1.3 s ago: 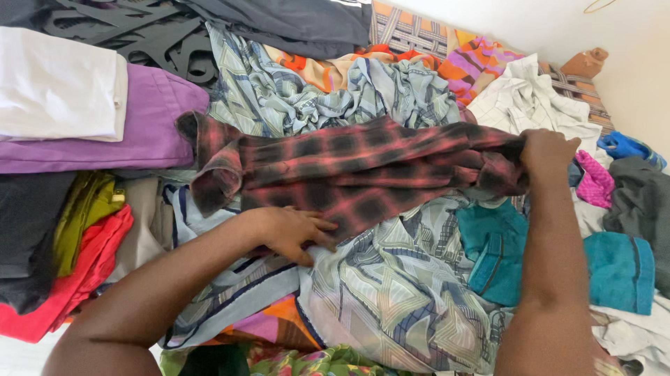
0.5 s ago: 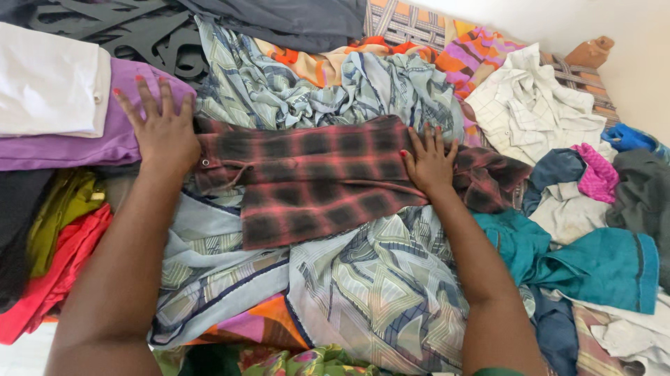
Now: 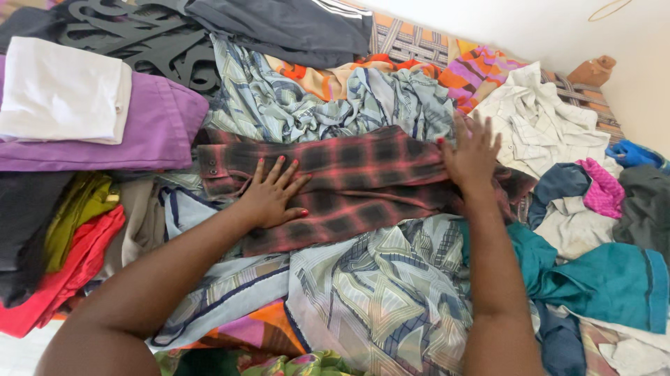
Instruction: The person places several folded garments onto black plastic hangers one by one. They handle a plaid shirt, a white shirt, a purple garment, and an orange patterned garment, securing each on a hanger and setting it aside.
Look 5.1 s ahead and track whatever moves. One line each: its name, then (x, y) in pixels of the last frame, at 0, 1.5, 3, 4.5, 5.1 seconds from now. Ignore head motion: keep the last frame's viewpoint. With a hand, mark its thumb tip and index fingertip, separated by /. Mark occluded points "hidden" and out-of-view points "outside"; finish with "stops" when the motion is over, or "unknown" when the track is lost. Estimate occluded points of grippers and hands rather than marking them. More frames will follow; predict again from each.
red and black plaid shirt: (351, 186) (345, 187) (349, 188) (314, 212) (337, 211)
black plastic hanger: hidden (160, 51) (229, 4) (377, 119) (404, 129)
left hand: (306, 215)/(309, 175) (172, 65)/(145, 58) (253, 20)/(254, 22) (354, 122)/(345, 118) (378, 143)/(385, 118)
right hand: (440, 141)/(456, 117) (484, 184)/(501, 169) (498, 172)/(506, 169) (372, 158)/(390, 129) (405, 139)/(411, 124)

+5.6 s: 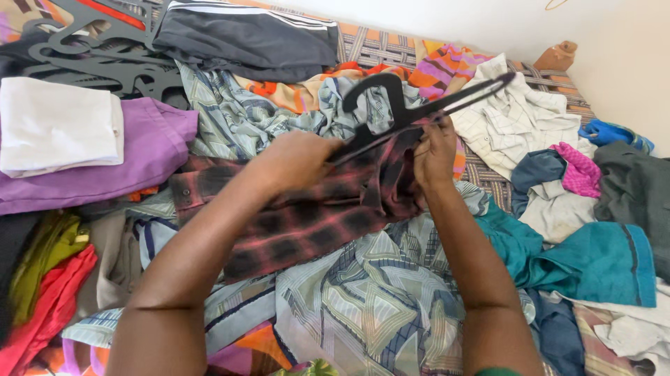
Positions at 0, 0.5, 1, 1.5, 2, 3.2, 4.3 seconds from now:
red and black plaid shirt: (319, 209) (307, 185) (293, 188) (325, 221) (314, 211) (322, 224) (306, 186)
black plastic hanger: (403, 117) (406, 160) (375, 140) (388, 158) (400, 156) (388, 194) (381, 125)
left hand: (329, 176)/(339, 147) (391, 213)/(384, 196) (393, 198)/(372, 183) (376, 163)/(354, 131) (370, 145)/(369, 124) (377, 171)/(372, 145) (223, 97)/(213, 88)
right hand: (426, 123)/(433, 115) (409, 127)/(420, 128) (371, 162)/(388, 116) (397, 190)/(393, 174) (410, 187)/(413, 175) (411, 185)/(399, 184) (398, 151)/(403, 136)

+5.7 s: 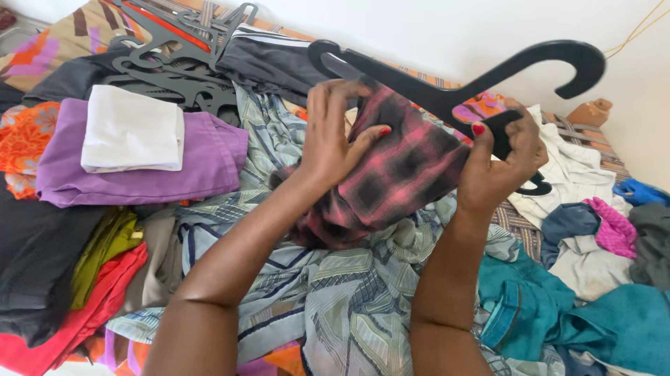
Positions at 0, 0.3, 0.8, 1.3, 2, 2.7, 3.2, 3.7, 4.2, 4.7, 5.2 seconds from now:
red and black plaid shirt: (387, 172) (402, 185) (398, 185) (398, 193) (404, 186) (372, 159) (362, 161) (382, 159) (457, 154) (352, 152) (346, 160)
black plastic hanger: (450, 107) (486, 117) (462, 116) (462, 121) (469, 116) (389, 71) (377, 75) (396, 71) (453, 45) (280, 101) (283, 110)
left hand: (385, 130)/(364, 88) (397, 161)/(378, 89) (368, 121)/(352, 90) (400, 180)/(397, 138) (324, 80)/(306, 46) (310, 99)/(291, 97) (313, 97)/(301, 99) (318, 98)/(309, 97) (328, 102)/(317, 102) (255, 122)/(247, 126) (253, 132)/(248, 137)
right hand: (477, 132)/(510, 110) (526, 137)/(571, 127) (491, 136)/(543, 120) (496, 142)/(544, 129) (504, 138)/(537, 136) (480, 125)/(482, 120) (399, 156)/(399, 147) (413, 178)/(410, 148) (511, 178)/(531, 136) (393, 187)/(399, 172) (380, 182)/(390, 156)

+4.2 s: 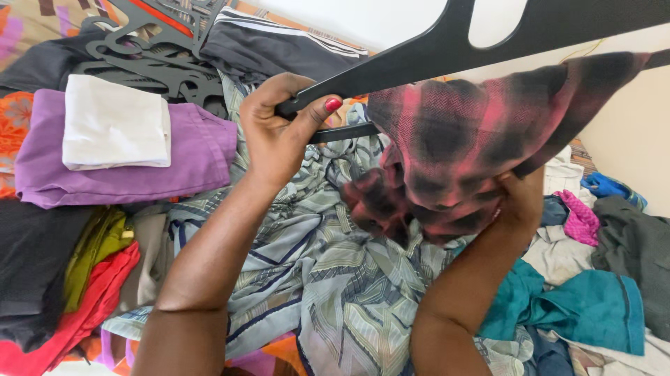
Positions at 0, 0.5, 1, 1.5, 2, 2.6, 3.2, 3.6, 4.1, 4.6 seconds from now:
red and black plaid shirt: (455, 151) (344, 146) (338, 153) (338, 144) (346, 144) (342, 154) (325, 154) (333, 150) (341, 128) (353, 140)
black plastic hanger: (461, 47) (270, 93) (273, 102) (274, 86) (279, 81) (300, 76) (314, 76) (315, 70) (312, 54) (327, 57)
left hand: (333, 101)/(322, 100) (244, 114)/(235, 118) (242, 124)/(236, 129) (239, 113)/(236, 118) (237, 109)/(235, 121) (252, 99)/(248, 109) (258, 94)/(252, 104) (252, 90)/(248, 99) (256, 78)/(249, 93) (274, 79)/(267, 94)
right hand: (503, 174)/(520, 133) (384, 180)/(390, 166) (372, 175)/(381, 150) (382, 199)/(391, 191) (275, 137)/(281, 111) (274, 142)/(275, 135) (352, 90)/(374, 81) (360, 92)/(363, 92) (312, 127)/(337, 95) (303, 122)/(298, 108)

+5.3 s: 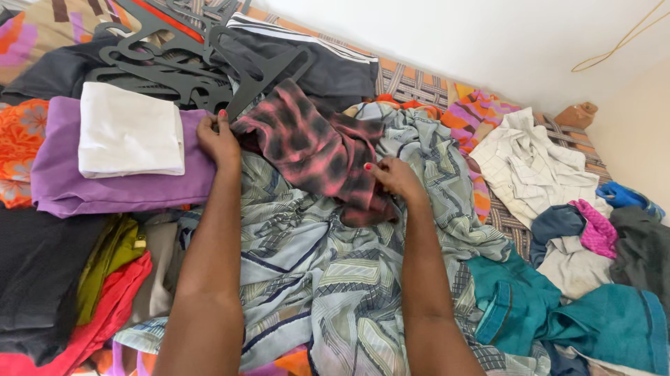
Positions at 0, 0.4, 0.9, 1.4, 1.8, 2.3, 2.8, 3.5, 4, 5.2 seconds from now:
red and black plaid shirt: (319, 151) (337, 152) (333, 152) (347, 131) (343, 123) (321, 92) (224, 64) (269, 84) stops
black plastic hanger: (256, 84) (269, 93) (280, 76) (321, 28) (280, 57) (237, 40) (134, 44) (151, 54) (156, 65) (156, 65)
left hand: (224, 111)/(223, 123) (243, 121)/(236, 127) (255, 98)/(254, 88) (273, 71)/(281, 70) (252, 92)/(259, 92) (219, 79)/(217, 78) (155, 96)/(134, 72) (183, 99)/(150, 80) (222, 111)/(202, 88) (426, 271)/(426, 241)
right hand: (369, 170)/(377, 177) (420, 139)/(413, 136) (385, 143)/(386, 146) (318, 170)/(314, 166) (393, 156)/(382, 142) (382, 123)/(366, 109) (325, 109)/(319, 109) (391, 151)/(389, 149) (390, 181)/(389, 173) outside

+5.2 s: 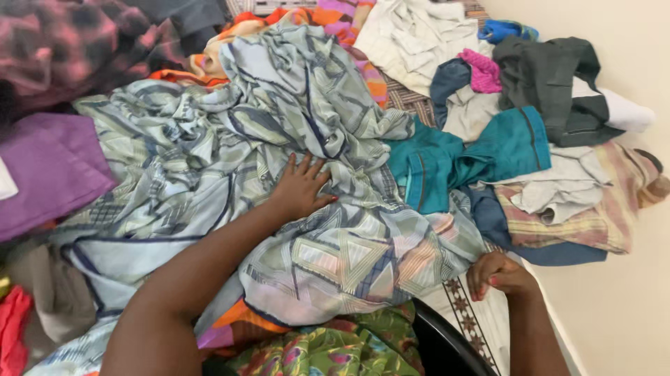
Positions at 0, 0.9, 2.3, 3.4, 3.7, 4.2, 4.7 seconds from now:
black plastic hanger with slotted arms: hidden hidden outside outside outside (177, 31) (259, 140)
left hand: (334, 199)/(327, 171) (299, 156)/(297, 147) outside outside outside (32, 6)/outside (150, 45)/(155, 29)
right hand: (497, 282)/(486, 293) (405, 295)/(379, 297) (241, 152)/(244, 138) (245, 152)/(250, 140) (245, 151)/(247, 136) (300, 77)/(304, 42) (301, 126)/(293, 115)

